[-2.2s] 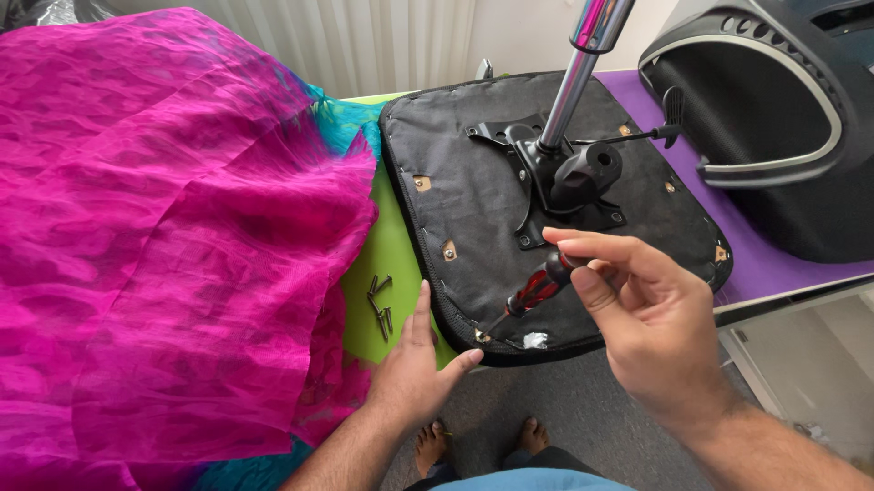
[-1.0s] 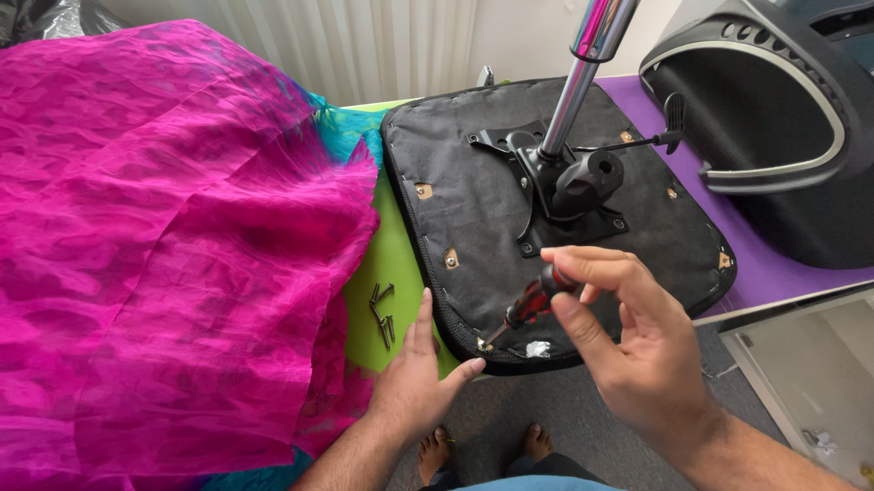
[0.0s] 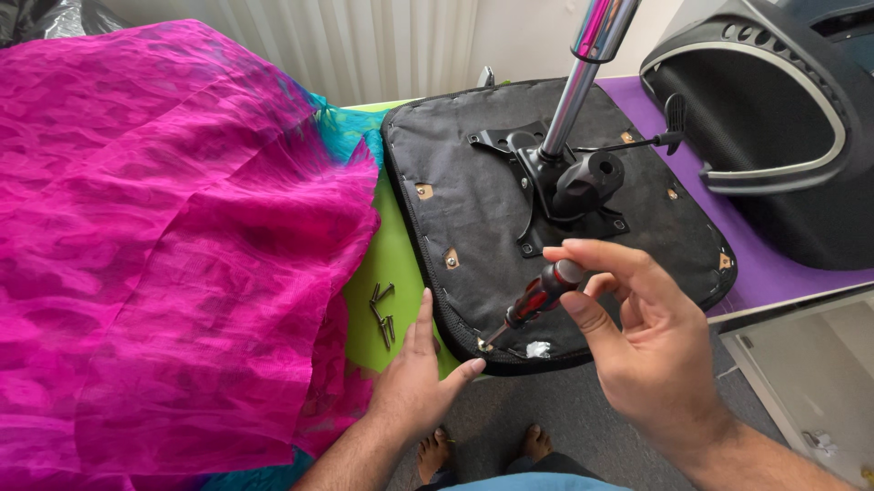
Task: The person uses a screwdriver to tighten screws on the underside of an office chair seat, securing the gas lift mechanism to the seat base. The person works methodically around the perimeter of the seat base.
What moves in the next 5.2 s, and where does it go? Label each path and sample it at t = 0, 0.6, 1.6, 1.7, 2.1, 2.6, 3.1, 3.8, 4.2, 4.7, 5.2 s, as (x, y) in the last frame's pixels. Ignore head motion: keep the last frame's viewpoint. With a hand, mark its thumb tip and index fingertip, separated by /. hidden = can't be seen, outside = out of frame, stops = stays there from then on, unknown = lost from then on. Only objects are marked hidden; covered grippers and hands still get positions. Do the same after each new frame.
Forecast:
right hand: (564, 304)/(562, 257) (558, 310)/(561, 265) (549, 321)/(553, 291) (547, 320)/(550, 290) (544, 321)/(551, 289) (549, 314)/(546, 274) (554, 298)/(546, 260) (546, 301)/(545, 278) (549, 295)/(548, 262) (549, 289)/(548, 265) (548, 284)/(545, 253)

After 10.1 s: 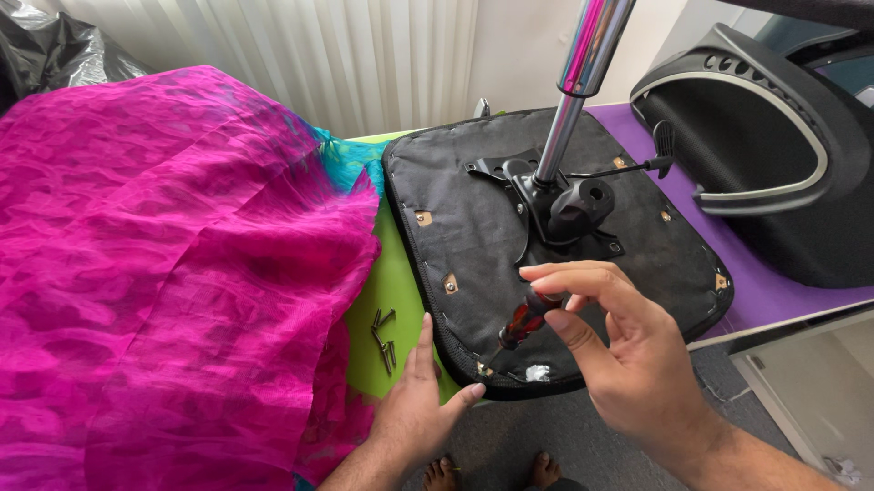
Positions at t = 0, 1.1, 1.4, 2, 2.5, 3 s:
right hand: (549, 318)/(538, 290) (547, 327)/(550, 308) (554, 315)/(544, 292) (542, 326)/(544, 300) (546, 320)/(545, 297) (549, 324)/(553, 301)

